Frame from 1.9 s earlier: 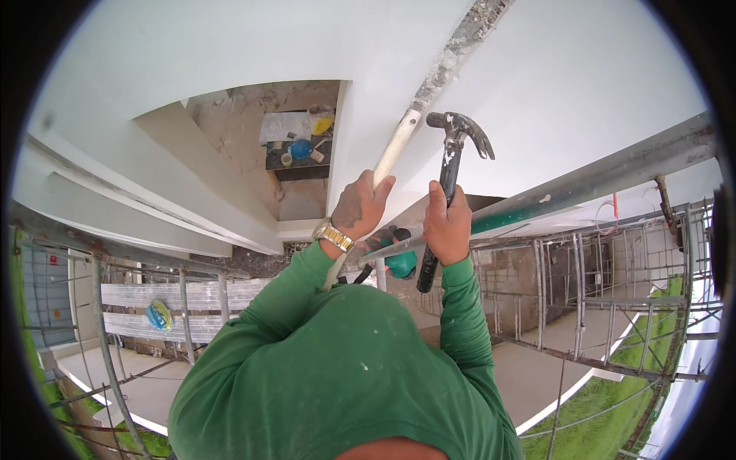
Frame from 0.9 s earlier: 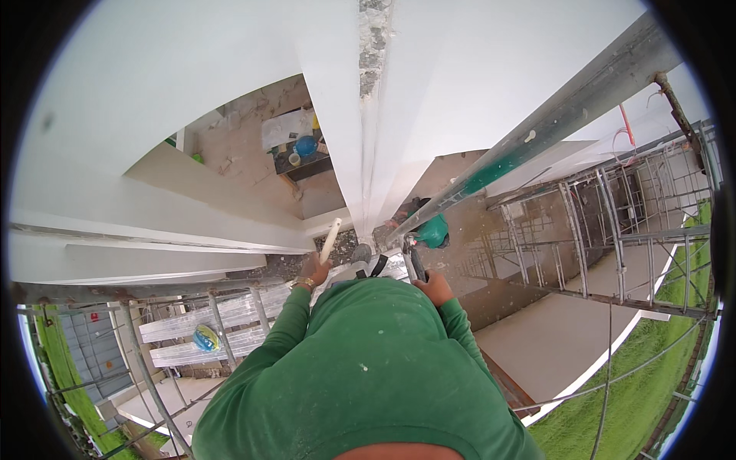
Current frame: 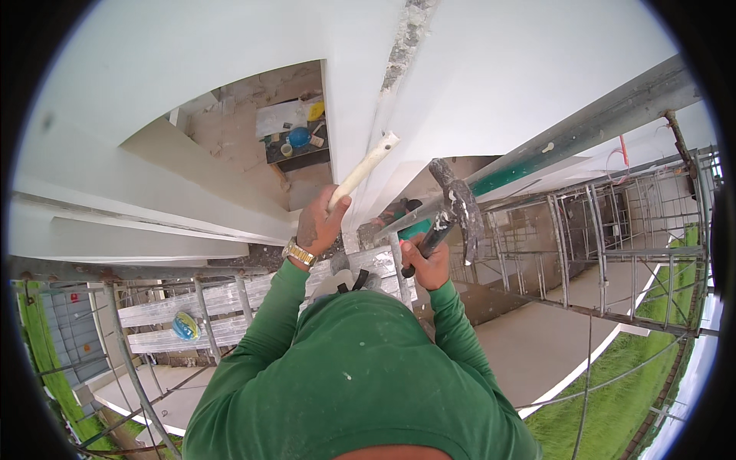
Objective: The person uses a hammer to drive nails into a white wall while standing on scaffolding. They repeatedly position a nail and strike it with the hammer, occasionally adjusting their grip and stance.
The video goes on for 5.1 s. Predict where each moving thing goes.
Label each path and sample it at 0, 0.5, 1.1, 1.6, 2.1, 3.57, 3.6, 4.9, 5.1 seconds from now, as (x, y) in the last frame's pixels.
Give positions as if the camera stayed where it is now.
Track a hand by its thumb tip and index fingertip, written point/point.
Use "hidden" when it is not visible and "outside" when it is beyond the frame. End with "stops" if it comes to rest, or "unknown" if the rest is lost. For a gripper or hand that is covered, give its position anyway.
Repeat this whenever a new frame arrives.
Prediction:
black claw hammer: (443, 224) (415, 195) (388, 170) (418, 200) (417, 197) (414, 187) (415, 187) (423, 180) (403, 167)
white pipe holder with nail: (353, 179) (369, 135) (361, 136) (361, 138) (364, 140) (355, 135) (358, 134) (368, 136) (367, 137)
left hand: (349, 197)/(340, 194) (366, 150)/(356, 150) (359, 149)/(349, 147) (362, 152)/(350, 148) (362, 154)/(352, 152) (358, 156)/(351, 153) (357, 156)/(354, 155) (367, 150)/(358, 144) (367, 152)/(357, 146)
right hand: (404, 240)/(409, 255) (384, 200)/(394, 215) (387, 183)/(398, 189) (387, 177)/(395, 185) (390, 189)/(402, 199) (392, 188)/(399, 189) (392, 188)/(399, 189) (395, 175)/(404, 182) (390, 178)/(400, 181)

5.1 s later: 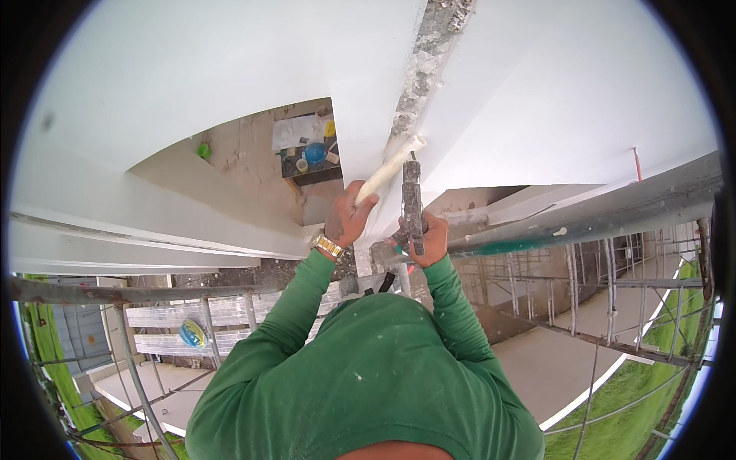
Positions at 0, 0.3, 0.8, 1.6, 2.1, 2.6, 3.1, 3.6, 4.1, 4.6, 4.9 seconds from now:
black claw hammer: (413, 213) (419, 211) (445, 244) (417, 250) (425, 272) (469, 247) (466, 241) (454, 226) (464, 243) (467, 213) (459, 211)
white pipe holder with nail: (377, 179) (377, 182) (377, 179) (384, 165) (389, 180) (402, 187) (409, 186) (411, 181) (405, 179) stops
left hand: (376, 196)/(367, 187) (378, 197)/(369, 190) (376, 193)/(367, 188) (369, 188)/(378, 194) (386, 201)/(378, 187) (401, 206)/(395, 197) (400, 206)/(400, 196) (400, 204)/(400, 198) (397, 202)/(392, 202) (397, 202)/(392, 196) (396, 200)/(393, 195)
right hand: (398, 224)/(409, 226) (400, 225)/(406, 224) (404, 227)/(407, 229) (405, 286)/(398, 279) (415, 305)/(421, 310) (445, 280)/(444, 289) (432, 265)/(433, 270) (424, 252)/(429, 259) (424, 250)/(429, 249) (437, 234)/(438, 243) (432, 229)/(434, 239)

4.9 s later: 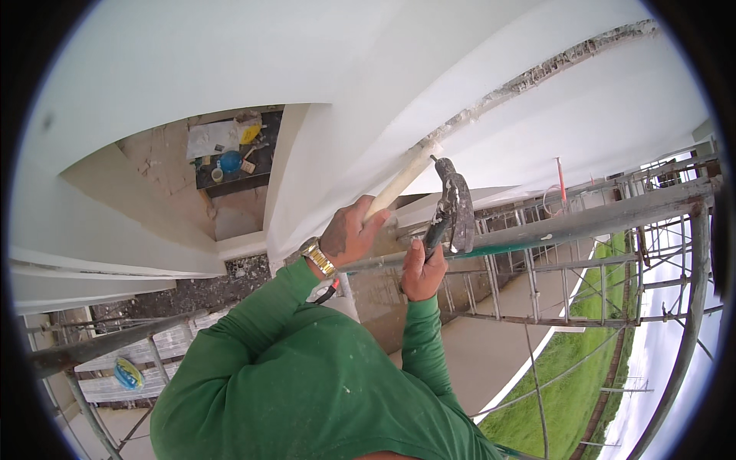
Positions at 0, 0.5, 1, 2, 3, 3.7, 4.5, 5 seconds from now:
black claw hammer: (440, 223) (456, 208) (462, 216) (455, 240) (440, 227) (494, 256) (456, 214) (440, 216)
white pipe holder with nail: (391, 192) (397, 199) (398, 203) (393, 206) (382, 210) stops
left hand: (385, 215)/(375, 209) (398, 220)/(386, 225) (400, 222)/(390, 222) (397, 223)/(382, 229) (386, 227)/(373, 225) (384, 225)/(370, 226) stops
right hand: (419, 241)/(415, 250) (436, 241)/(436, 253) (435, 248)/(438, 258) (428, 253)/(429, 259) (423, 251)/(426, 257) (450, 265)/(449, 262) (428, 244)/(434, 254) (414, 243)/(422, 253)

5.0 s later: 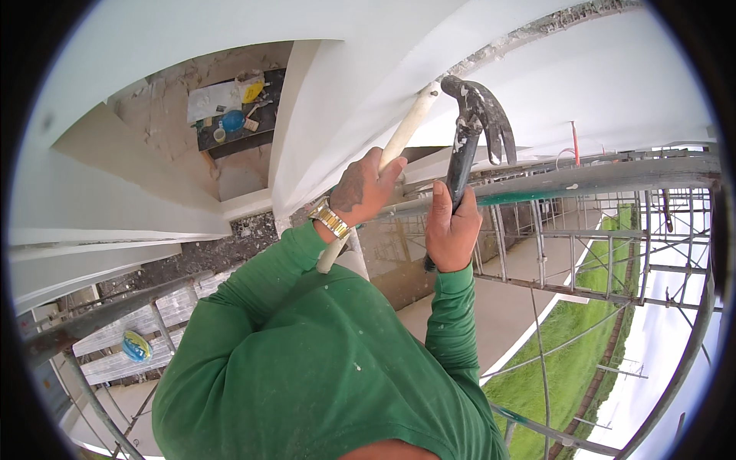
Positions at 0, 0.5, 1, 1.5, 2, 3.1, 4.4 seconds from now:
black claw hammer: (462, 159) (430, 198) (367, 273) (417, 228) (472, 193) (519, 190) (504, 192)
white pipe holder with nail: (394, 148) (391, 142) (361, 138) (362, 147) (382, 143) (393, 144) (389, 140)
left hand: (403, 163)/(382, 172) (398, 160)/(376, 169) (363, 153)/(350, 143) (367, 169)/(348, 154) (388, 166)/(369, 162) (398, 169)/(379, 171) (396, 164)/(373, 165)
right hand: (435, 186)/(442, 199) (419, 213)/(426, 219) (366, 292)/(371, 293) (423, 257)/(414, 254) (461, 232)/(438, 233) (484, 232)/(460, 222) (482, 233)/(454, 225)

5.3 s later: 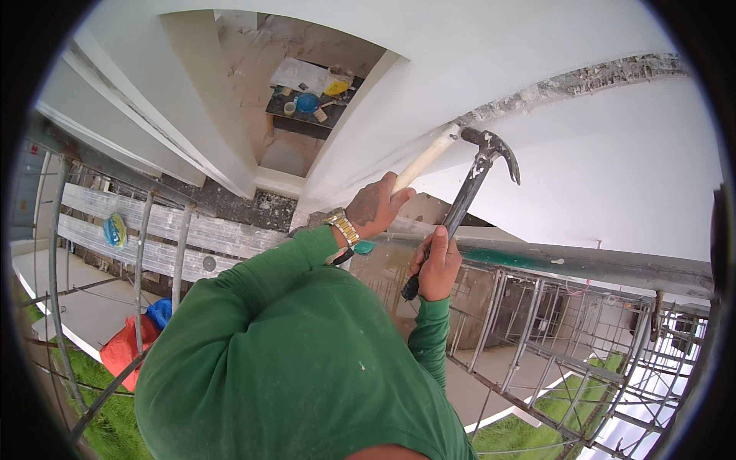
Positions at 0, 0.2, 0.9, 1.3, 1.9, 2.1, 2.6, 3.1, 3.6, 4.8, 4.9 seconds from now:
black claw hammer: (466, 195) (495, 222) (463, 204) (497, 298) (455, 201) (482, 215) (511, 228) (468, 200) (511, 215) (404, 247) (398, 251)
white pipe holder with nail: (414, 170) (415, 169) (421, 164) (419, 167) (418, 166) (416, 166) (415, 171) (415, 169) (415, 171) (390, 191) (382, 193)
left hand: (413, 190)/(392, 188) (412, 192)/(392, 187) (411, 184)/(395, 184) (410, 185)/(395, 184) (413, 185)/(398, 185) (412, 184)/(396, 186) (415, 186)/(395, 191) (416, 186)/(397, 191) (417, 186)/(397, 192) (385, 203)/(366, 207) (379, 204)/(359, 209)
right hand: (443, 228)/(426, 244) (449, 252)/(440, 254) (433, 230)/(426, 241) (451, 263)/(448, 254) (427, 229)/(425, 239) (445, 244)/(437, 251) (468, 245)/(460, 247) (442, 238)/(436, 242) (476, 243)/(462, 247) (391, 271)/(392, 282) (386, 275)/(387, 286)

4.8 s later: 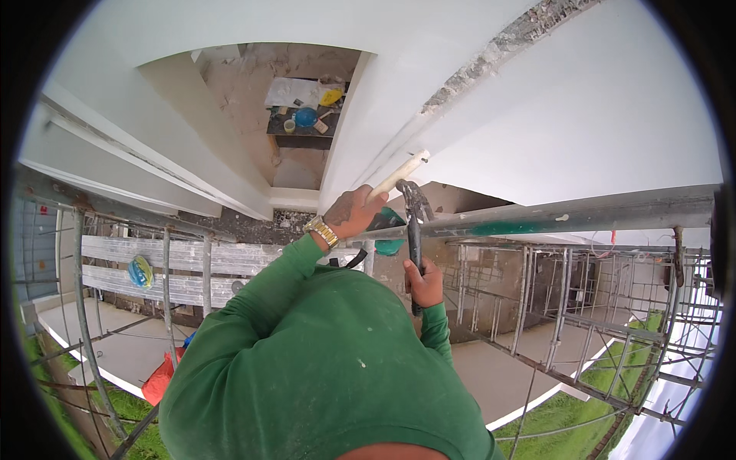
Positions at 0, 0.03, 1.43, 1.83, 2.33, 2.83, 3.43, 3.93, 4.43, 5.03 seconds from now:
black claw hammer: (414, 236) (410, 241) (380, 331) (383, 325) (388, 345) (384, 345) (393, 301) (422, 230) (446, 180) (421, 205)
white pipe holder with nail: (389, 183) (381, 187) (231, 243) (232, 234) (199, 214) (243, 191) (370, 201) (391, 150) (401, 151) (387, 147)
left hand: (385, 196)/(369, 203) (380, 198)/(363, 207) (258, 277)/(279, 259) (184, 244)/(194, 235) (189, 237)/(174, 213) (225, 225)/(283, 192) (367, 223)/(355, 210) (393, 166)/(378, 160) (405, 165)/(390, 169) (385, 162)/(374, 168)
right hand: (405, 261)/(409, 272) (402, 267)/(406, 278) (369, 338)/(373, 350) (374, 332)/(381, 345) (379, 354)/(386, 370) (379, 355)/(380, 366) (390, 319)/(395, 325) (409, 261)/(408, 263) (434, 204)/(433, 212) (413, 227)/(418, 235)

